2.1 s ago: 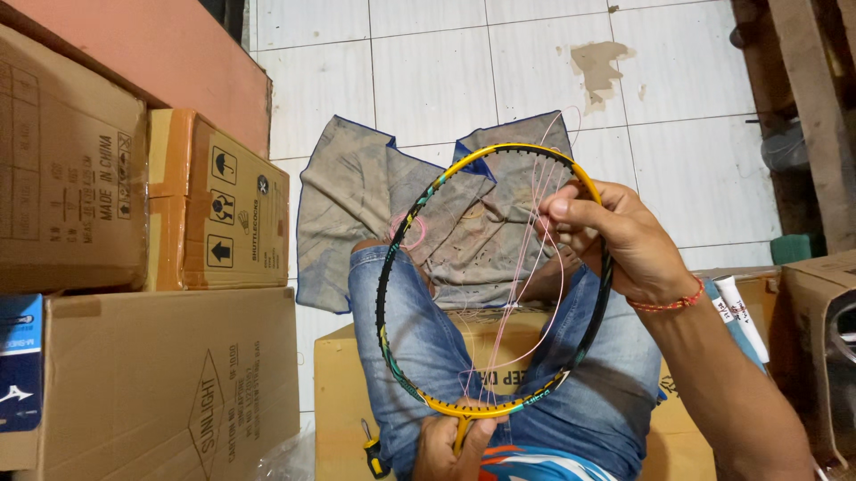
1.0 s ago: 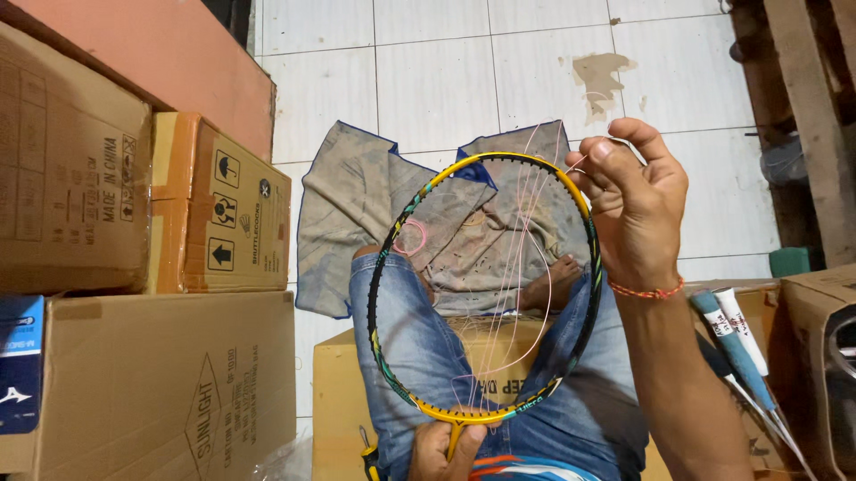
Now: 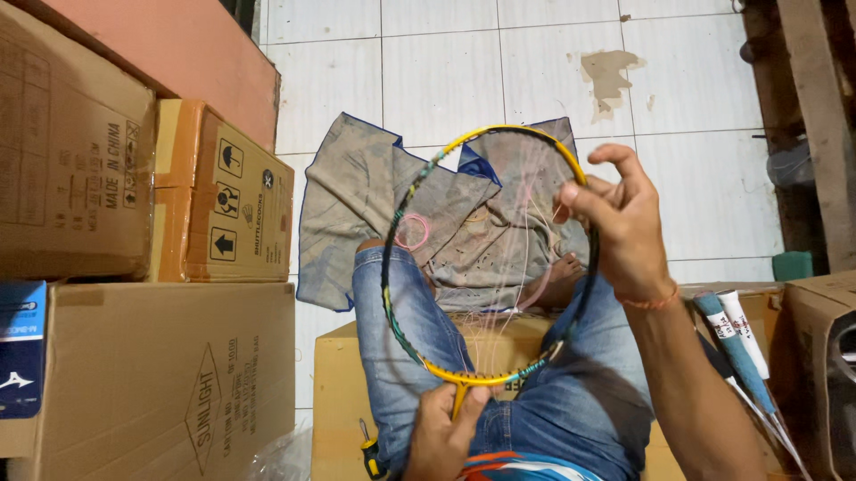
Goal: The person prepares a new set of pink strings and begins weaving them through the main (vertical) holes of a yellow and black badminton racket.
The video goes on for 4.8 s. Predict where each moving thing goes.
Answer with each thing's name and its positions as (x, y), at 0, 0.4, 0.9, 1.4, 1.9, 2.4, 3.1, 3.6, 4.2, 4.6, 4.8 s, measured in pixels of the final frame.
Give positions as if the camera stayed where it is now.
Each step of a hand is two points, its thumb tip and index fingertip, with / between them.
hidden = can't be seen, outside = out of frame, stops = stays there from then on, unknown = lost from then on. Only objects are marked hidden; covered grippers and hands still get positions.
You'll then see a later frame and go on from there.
yellow and black badminton racket: (490, 257) (486, 196) (498, 188) (497, 189) (496, 190) (494, 189) (495, 161) (296, 165) (335, 162) (311, 158) (327, 163)
pink racket string: (519, 240) (509, 208) (524, 218) (523, 217) (522, 216) (519, 215) (488, 202) (362, 227) (388, 218) (392, 239) (387, 233)
left hand: (483, 388)/(504, 390) (490, 321)/(509, 361) (495, 341)/(475, 381) (494, 343)/(481, 377) (495, 343)/(475, 381) (494, 342)/(475, 380) (476, 304)/(502, 308) (349, 302)/(378, 305) (374, 293)/(399, 297) (362, 298)/(381, 302) (373, 298)/(391, 298)
right hand: (565, 194)/(592, 162) (556, 227)/(548, 223) (518, 293)/(513, 290) (513, 300)/(510, 293) (513, 299)/(510, 291) (509, 303)/(506, 295) (578, 310)/(569, 315) (627, 218)/(640, 233) (559, 238)/(563, 241) (534, 240)/(535, 251) (514, 245)/(513, 224)

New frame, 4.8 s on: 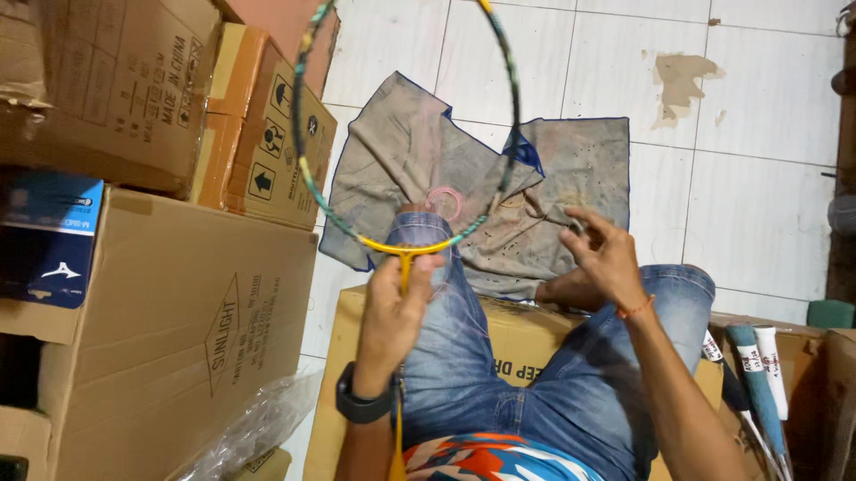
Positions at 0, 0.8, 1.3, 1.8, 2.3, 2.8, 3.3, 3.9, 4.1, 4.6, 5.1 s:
yellow and black badminton racket: (407, 114) (438, 111) (473, 119) (488, 128) (525, 145) (534, 149) (524, 147) (550, 166) (552, 165) (542, 188) (537, 260)
pink racket string: (435, 200) (470, 197) (486, 198) (499, 191) (542, 190) (547, 186) (534, 196) (554, 202) (557, 201) (576, 215) (593, 266)
left hand: (427, 260)/(441, 265) (453, 259)/(463, 267) (476, 267)/(481, 284) (490, 266)/(479, 294) (525, 295)/(484, 330) (538, 293)/(486, 319) (541, 290)/(487, 319) (532, 303)/(518, 311) (529, 304)/(526, 307) (517, 343)/(527, 341) (508, 393)/(519, 395)
right hand: (563, 237)/(566, 216) (533, 253)/(534, 274) (510, 269)/(516, 299) (551, 296)/(537, 229) (536, 345)/(529, 240) (536, 330)/(548, 239) (529, 326)/(522, 329) (556, 318)/(551, 317) (553, 308)/(544, 304) (557, 305)/(554, 302) (652, 215)/(647, 215)

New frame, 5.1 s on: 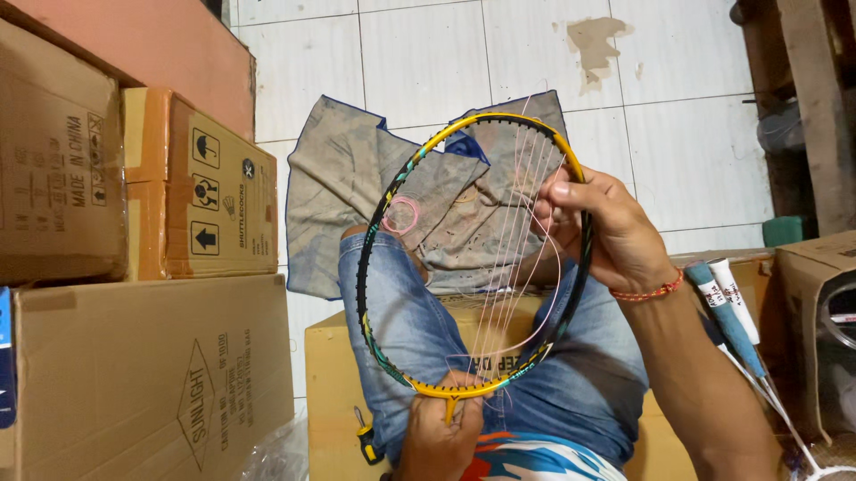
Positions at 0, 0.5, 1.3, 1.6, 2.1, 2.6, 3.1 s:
pink racket string: (514, 254) (515, 255) (504, 247) (495, 244) stops
left hand: (473, 395)/(485, 393) (476, 399)/(489, 398) (478, 383)/(515, 394) (472, 383)/(501, 358) stops
right hand: (553, 193)/(550, 193) (553, 191)/(553, 191) (624, 136)/(620, 139) (607, 140)/(598, 141) (586, 134)/(603, 123) (581, 136)/(591, 123) (577, 140)/(586, 125)

